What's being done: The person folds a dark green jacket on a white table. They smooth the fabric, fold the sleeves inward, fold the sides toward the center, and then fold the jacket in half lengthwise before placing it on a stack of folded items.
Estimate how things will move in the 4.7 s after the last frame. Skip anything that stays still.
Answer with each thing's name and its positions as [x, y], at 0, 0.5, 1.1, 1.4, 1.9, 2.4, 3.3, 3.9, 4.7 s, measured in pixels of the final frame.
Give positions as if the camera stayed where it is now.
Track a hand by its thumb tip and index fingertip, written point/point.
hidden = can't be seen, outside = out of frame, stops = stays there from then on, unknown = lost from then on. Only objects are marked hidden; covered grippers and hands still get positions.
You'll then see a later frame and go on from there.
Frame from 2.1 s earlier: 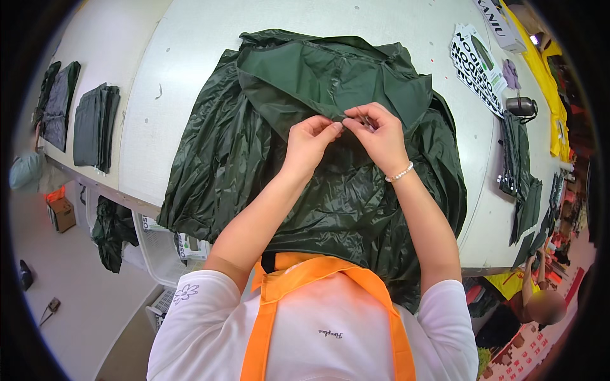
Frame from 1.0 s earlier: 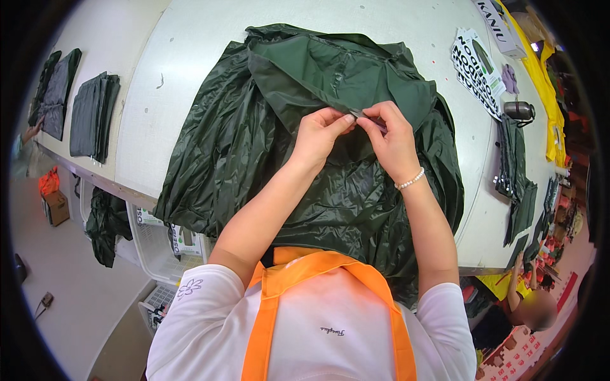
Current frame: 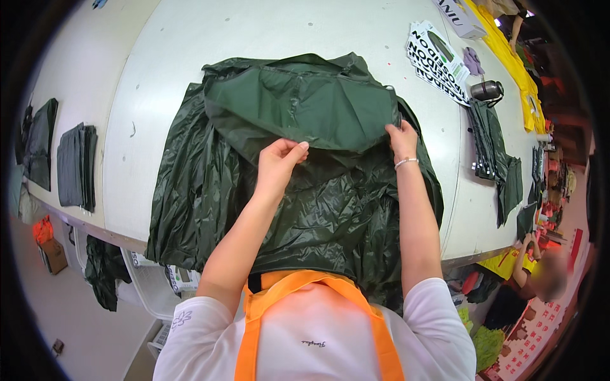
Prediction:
dark green jacket: [300, 176] [299, 180] [288, 182] [293, 172] [283, 170] stops
small pink thread snips: [364, 144] [387, 145] [455, 155] [452, 161] [288, 72] [284, 65] [294, 64] hidden hidden
left hand: [305, 143]/[304, 149] [287, 182]/[280, 153] [264, 178]/[255, 154] [211, 96]/[208, 104] [243, 90]/[239, 83] [271, 91]/[274, 66] [274, 82]/[272, 71] [265, 83]/[259, 82] [262, 93]/[263, 91]
right hand: [385, 124]/[389, 125] [377, 140]/[383, 142] [448, 157]/[454, 151] [444, 162]/[449, 160] [275, 76]/[273, 72] [274, 75]/[273, 75] [281, 69]/[280, 76] [285, 84]/[286, 88] [283, 83]/[288, 83]

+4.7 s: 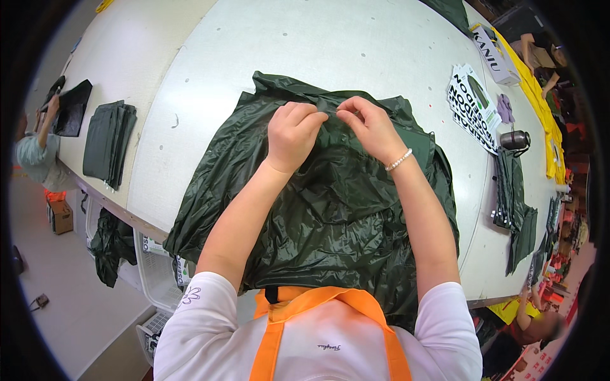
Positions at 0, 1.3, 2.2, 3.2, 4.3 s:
dark green jacket: [321, 195] [332, 206] stops
left hand: [319, 119]/[321, 117] [327, 195]/[311, 181] [284, 136]/[276, 131] [341, 172]/[345, 156] [337, 173]/[339, 161]
right hand: [339, 113]/[343, 114] [387, 191]/[385, 186] [320, 216]/[330, 189] [336, 218]/[341, 188] [343, 158]/[350, 158]

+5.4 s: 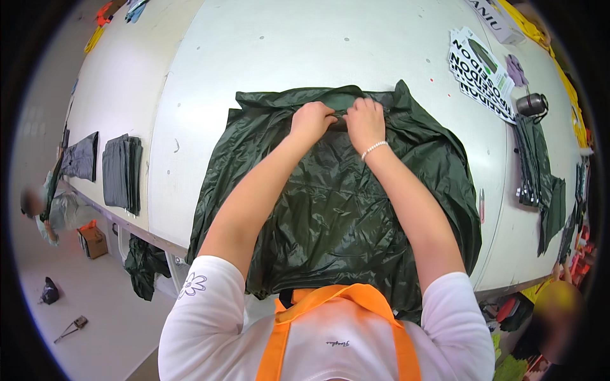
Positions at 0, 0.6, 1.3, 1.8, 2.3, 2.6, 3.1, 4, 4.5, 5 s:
dark green jacket: [335, 198] [340, 191] [346, 187] [353, 187] [358, 190] [357, 187] [364, 187] [340, 219] [332, 224] [332, 227]
small pink thread snips: [481, 205] [481, 205] [481, 205] [481, 205] [481, 205] [481, 205] [481, 205] [365, 134] [359, 125] [343, 143]
left hand: [334, 122]/[330, 110] [305, 95]/[310, 90] [381, 117]/[375, 103] [385, 102]/[378, 100] [386, 98]/[380, 100] [360, 86]/[353, 85] [274, 94]/[253, 88] [306, 134]/[303, 101] [307, 143]/[311, 115] [301, 145]/[311, 122]
right hand: [347, 121]/[350, 112] [350, 100]/[355, 104] [397, 106]/[395, 97] [394, 101]/[395, 99] [394, 103]/[395, 97] [405, 96]/[406, 95] [461, 139]/[462, 135] [348, 132]/[353, 119] [346, 117]/[352, 115] [345, 143]/[355, 129]

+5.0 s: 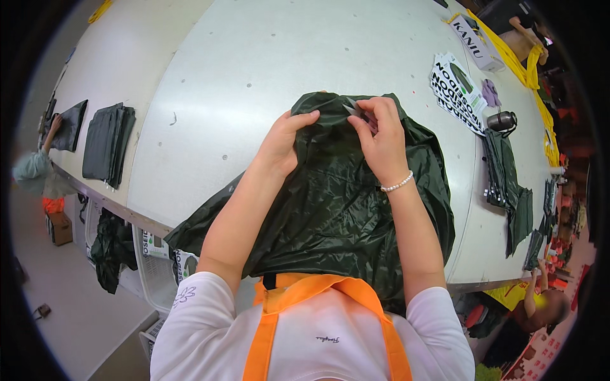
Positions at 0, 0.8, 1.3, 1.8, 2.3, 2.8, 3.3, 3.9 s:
dark green jacket: [334, 190] [333, 203] [328, 212] [325, 237] [320, 244] [320, 247] [336, 209] [342, 183]
small pink thread snips: [358, 111] [368, 117] [408, 135] [332, 192] [344, 204] [335, 221] [401, 151] [422, 127]
left hand: [318, 114]/[325, 100] [331, 139]/[314, 91] [309, 155]/[311, 146] [317, 178]/[319, 166] [321, 175]/[316, 168] [321, 178]/[318, 175] [269, 129]/[247, 113] [375, 143]/[373, 130]
right hand: [353, 118]/[363, 108] [349, 115]/[356, 113] [382, 127]/[384, 130] [339, 172]/[334, 165] [339, 184]/[355, 167] [343, 189]/[353, 181] [389, 148]/[395, 143] [410, 134]/[412, 130]

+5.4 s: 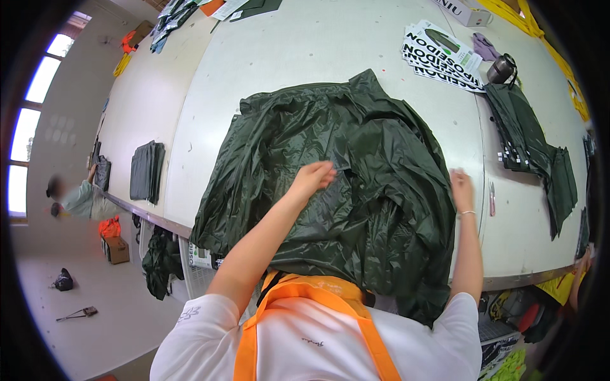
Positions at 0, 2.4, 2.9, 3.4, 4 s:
dark green jacket: [335, 186] [264, 134] [293, 148] [277, 162] [255, 174]

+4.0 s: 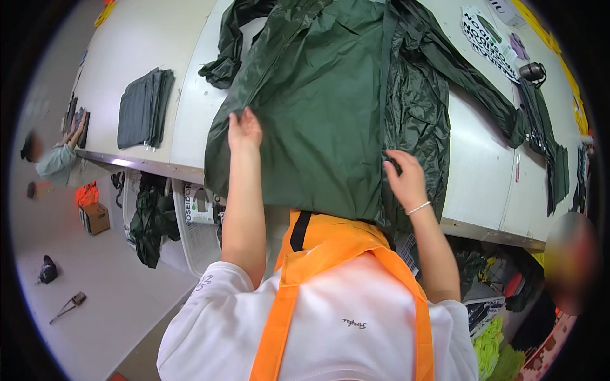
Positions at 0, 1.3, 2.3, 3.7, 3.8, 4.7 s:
dark green jacket: [329, 100] [364, 107] [365, 113] [378, 131] stops
left hand: [229, 116]/[242, 112] [342, 159]/[347, 160] [337, 153]/[354, 152] [353, 165]/[357, 169] stops
right hand: [390, 162]/[391, 151] [346, 136]/[344, 143] [349, 135]/[347, 131] [358, 182]/[363, 173] [364, 179]/[370, 172] [360, 206]/[357, 208]

